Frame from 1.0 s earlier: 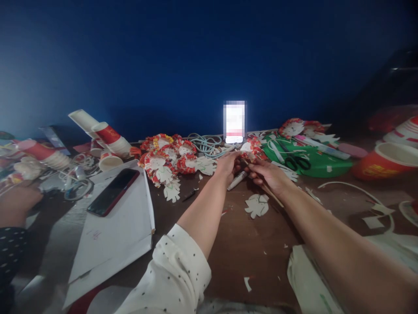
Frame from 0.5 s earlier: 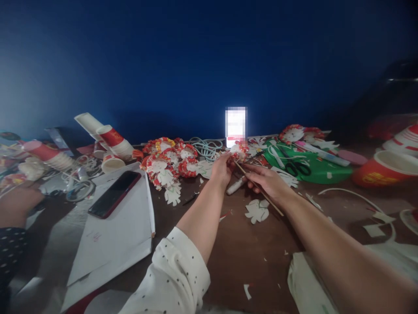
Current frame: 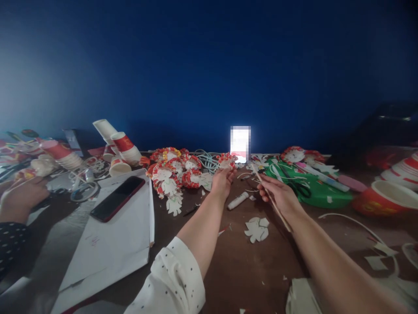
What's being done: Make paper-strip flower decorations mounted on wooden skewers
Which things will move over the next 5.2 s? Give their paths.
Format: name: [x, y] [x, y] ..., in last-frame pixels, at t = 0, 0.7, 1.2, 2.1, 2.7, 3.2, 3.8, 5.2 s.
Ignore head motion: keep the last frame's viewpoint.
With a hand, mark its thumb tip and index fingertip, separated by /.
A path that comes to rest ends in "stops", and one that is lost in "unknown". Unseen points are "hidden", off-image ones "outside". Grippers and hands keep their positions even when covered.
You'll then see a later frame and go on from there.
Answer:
red and white paper-strip flower: [227, 162] [235, 167] [239, 170] [250, 169] [250, 175] [250, 178] [250, 179] [249, 181]
wooden skewer: [272, 201] [266, 185] [268, 192] [273, 206] stops
left hand: [231, 167]/[228, 165] [242, 166]/[239, 166] [251, 172]/[245, 167] unknown
right hand: [260, 183]/[257, 176] [254, 176]/[255, 168] [249, 169]/[248, 167] [257, 164]/[257, 163] [254, 169]/[251, 166] [252, 172]/[249, 169] stops

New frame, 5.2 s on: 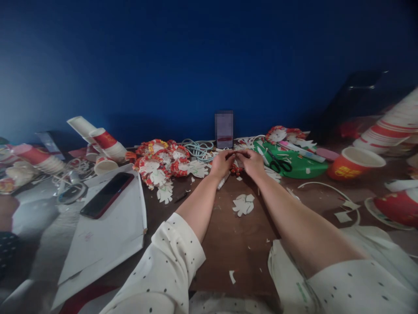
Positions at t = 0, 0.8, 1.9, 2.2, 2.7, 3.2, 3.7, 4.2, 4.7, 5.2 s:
right hand: [237, 153]/[236, 153] [237, 153]/[235, 153] [237, 141]/[235, 144] [234, 147]/[233, 150] [235, 151]/[234, 149] stops

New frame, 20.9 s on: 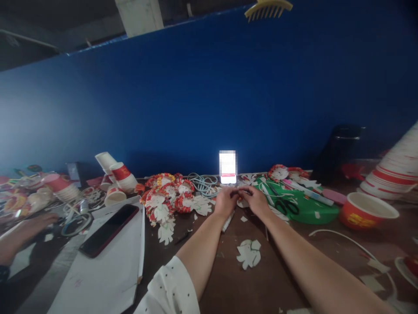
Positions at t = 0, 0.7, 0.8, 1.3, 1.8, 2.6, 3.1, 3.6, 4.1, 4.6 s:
left hand: [236, 195]/[240, 190] [237, 193]/[239, 189] [236, 193]/[239, 190] [234, 193]/[238, 189] [234, 187]/[236, 184] [236, 191]/[237, 192] stops

